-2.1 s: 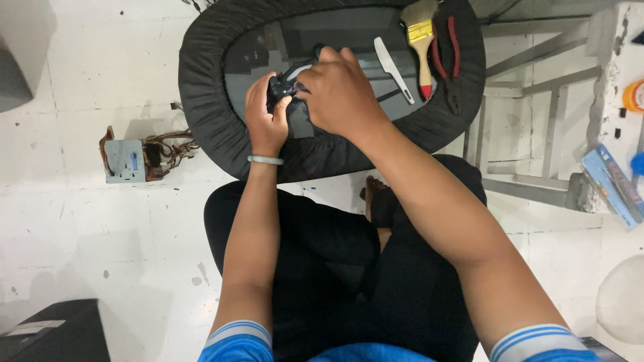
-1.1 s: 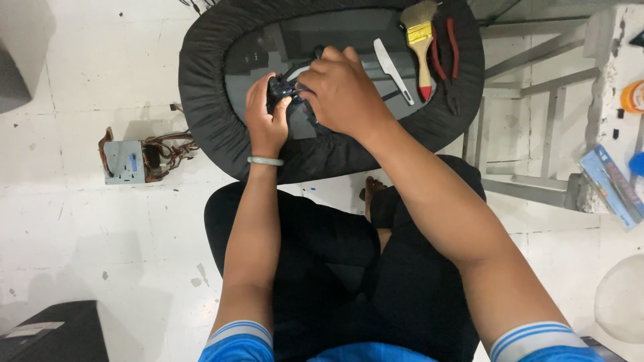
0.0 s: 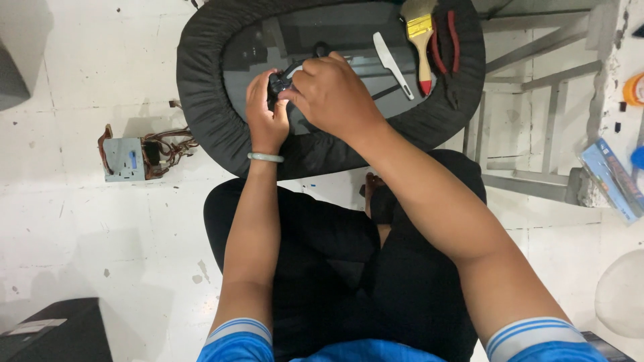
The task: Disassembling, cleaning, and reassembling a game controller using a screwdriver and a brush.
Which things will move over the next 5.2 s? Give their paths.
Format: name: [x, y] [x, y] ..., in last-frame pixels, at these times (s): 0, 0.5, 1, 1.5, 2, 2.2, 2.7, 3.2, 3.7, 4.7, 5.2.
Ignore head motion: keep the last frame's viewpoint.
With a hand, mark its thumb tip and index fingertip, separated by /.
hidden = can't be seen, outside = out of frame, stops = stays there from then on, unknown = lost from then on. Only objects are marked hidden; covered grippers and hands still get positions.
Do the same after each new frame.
black game controller: [284, 80] [283, 82] [281, 79] [283, 81] [286, 82] [281, 78] [254, 62] [234, 63] [305, 92] [284, 103] [281, 98]
screwdriver with dark and red handle: [289, 85] [293, 90] [288, 84] [295, 81] [300, 79] [301, 66] [377, 30] [395, 6] [378, 78] outside outside
left hand: [278, 96]/[276, 72] [282, 93]/[272, 71] [282, 93]/[270, 69] [282, 94]/[272, 69] [282, 93]/[279, 72] [270, 89]/[276, 76] [249, 80]/[231, 65] [223, 82]/[208, 70] [285, 114]/[271, 90] [270, 121]/[248, 101] [266, 115]/[245, 98]
right hand: [282, 94]/[304, 91] [311, 83]/[291, 79] [295, 88]/[289, 85] [296, 87]/[304, 86] [297, 85]/[298, 72] [296, 66]/[296, 58] outside [380, 2]/[377, 8] [348, 75]/[338, 55] outside outside

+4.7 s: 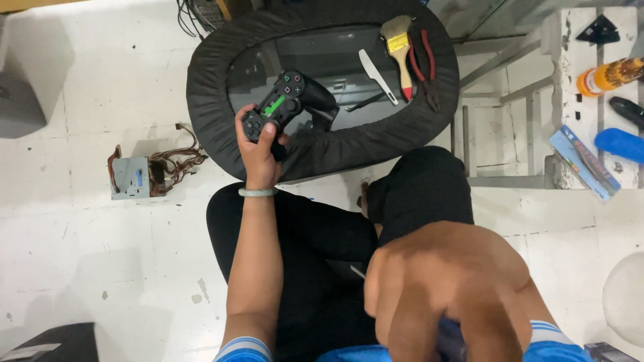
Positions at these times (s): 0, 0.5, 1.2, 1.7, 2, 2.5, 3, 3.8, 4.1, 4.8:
black game controller: [282, 107] [279, 103] [280, 104] [280, 105] [287, 110] [255, 98] [305, 115] [314, 121] [315, 119] [308, 111]
screwdriver with dark and red handle: [443, 332] [349, 293] [343, 302] [398, 145] [374, 76] hidden hidden hidden hidden hidden
black handheld air blower: [322, 114] [322, 114] [322, 114] [322, 114] [322, 114] [322, 106] [340, 114] [331, 142] [335, 137] [337, 129]
left hand: [270, 121]/[250, 106] [266, 118]/[247, 104] [270, 120]/[255, 106] [272, 122]/[253, 108] [284, 133]/[260, 113] [258, 119]/[233, 112] [311, 130]/[287, 105] [314, 139]/[298, 131] [315, 139]/[298, 131] [307, 130]/[299, 119]
right hand: [429, 317]/[424, 325] [476, 325]/[453, 345] outside/[460, 352] [376, 166]/[338, 130] [360, 86]/[351, 63] [325, 126]/[331, 100] [330, 131]/[344, 109] [330, 157]/[342, 141] [332, 154]/[346, 137] [335, 145]/[348, 129]

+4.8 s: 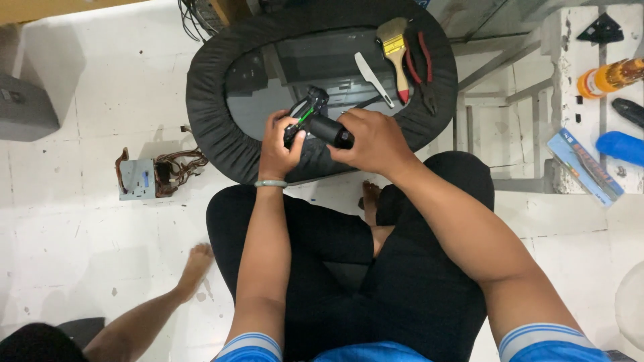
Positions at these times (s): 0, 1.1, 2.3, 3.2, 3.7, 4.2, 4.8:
black game controller: [304, 113] [313, 119] [279, 103] [273, 99] [281, 101] [279, 89] [290, 75]
screwdriver with dark and red handle: hidden hidden hidden hidden hidden [342, 108] [324, 76]
black handheld air blower: [329, 131] [331, 137] [336, 94] [328, 100] [324, 112] [313, 110] [313, 110]
left hand: [303, 132]/[295, 120] [315, 137]/[306, 131] [277, 119]/[251, 105] [276, 117]/[258, 117] [283, 122]/[265, 119] [275, 109]/[258, 103] [288, 92]/[273, 85]
right hand: [327, 147]/[341, 131] [330, 151]/[341, 134] [337, 112]/[348, 91] [324, 116]/[334, 99] [318, 133]/[340, 101] [331, 112]/[334, 96] [332, 82]/[325, 70]

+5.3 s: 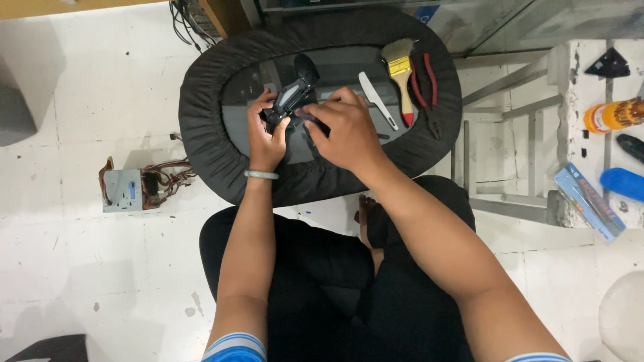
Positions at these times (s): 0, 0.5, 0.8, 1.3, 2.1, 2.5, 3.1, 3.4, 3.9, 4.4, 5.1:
screwdriver with dark and red handle: [305, 114] [303, 113] [306, 109] [313, 110] [302, 115] [298, 119] [294, 120] [293, 121] [291, 122] hidden hidden
left hand: [288, 116]/[271, 108] [289, 117]/[272, 107] [289, 117]/[274, 107] [287, 118]/[272, 110] [287, 117]/[270, 110] [286, 118]/[268, 111] [288, 120]/[269, 110] [287, 124]/[273, 113] [285, 119]/[267, 110] [287, 122]/[268, 111] [293, 131]/[270, 114]
right hand: [308, 122]/[302, 111] [305, 121]/[303, 109] [309, 117]/[308, 106] [313, 115]/[313, 107] [304, 122]/[304, 111] [295, 125]/[308, 127] [290, 120]/[296, 117] [289, 123]/[307, 128] [288, 126]/[303, 129] [293, 128]/[282, 110] [279, 137]/[277, 119]

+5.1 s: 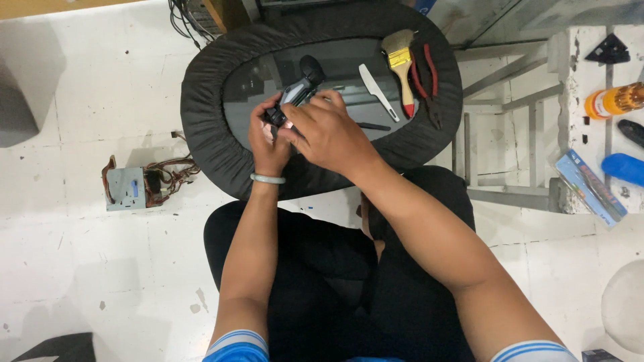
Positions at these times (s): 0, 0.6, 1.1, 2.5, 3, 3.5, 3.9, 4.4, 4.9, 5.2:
black game controller: [294, 93] [286, 96] [288, 98] [289, 94] [287, 91] [269, 89] [296, 99] [298, 98] [305, 104] [307, 103]
screwdriver with dark and red handle: hidden [305, 104] [305, 114] [286, 117] [302, 110] [346, 94] hidden hidden hidden hidden
left hand: [295, 124]/[271, 107] [288, 113]/[271, 106] [287, 113]/[271, 107] [290, 116]/[273, 106] [285, 112]/[266, 103] [241, 108]/[228, 91] [264, 113]/[266, 98] [285, 108]/[272, 81] [300, 119]/[278, 86] [301, 116]/[281, 88]
right hand: [282, 129]/[279, 111] [301, 108]/[296, 93] [300, 119]/[293, 110] [289, 116]/[285, 114] [292, 119]/[291, 106] [353, 96]/[355, 89] [351, 79]/[346, 68] [320, 74]/[308, 68] [331, 85]/[319, 70] [332, 87]/[324, 75]

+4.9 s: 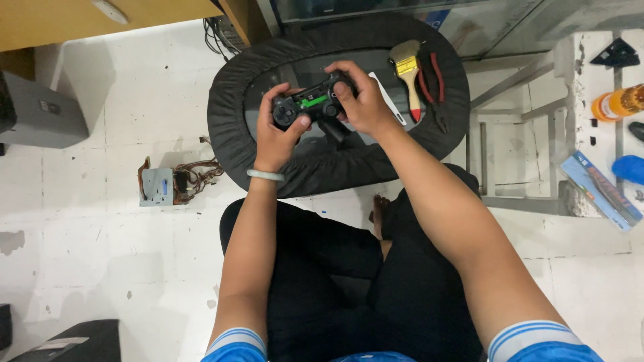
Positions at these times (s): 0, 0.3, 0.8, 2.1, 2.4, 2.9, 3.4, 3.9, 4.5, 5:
black game controller: [313, 103] [315, 102] [309, 98] [293, 98] [302, 96] [303, 96] [308, 100] [291, 94] [293, 100] [296, 99]
screwdriver with dark and red handle: hidden hidden hidden [321, 111] [317, 109] [309, 121] [332, 94] [314, 117] stops
left hand: [308, 116]/[290, 87] [309, 113]/[293, 89] [297, 116]/[285, 89] [298, 119]/[278, 112] [309, 119]/[290, 113] [309, 120]/[291, 112] [311, 122]/[295, 115] [295, 115]/[276, 108] stops
right hand: [335, 84]/[327, 73] [335, 86]/[331, 77] [349, 77]/[341, 41] [328, 114]/[325, 106] [317, 112]/[317, 106] [308, 127]/[302, 123] [324, 94]/[326, 94] [308, 116]/[303, 112] [303, 121]/[304, 113] [308, 114]/[306, 109]

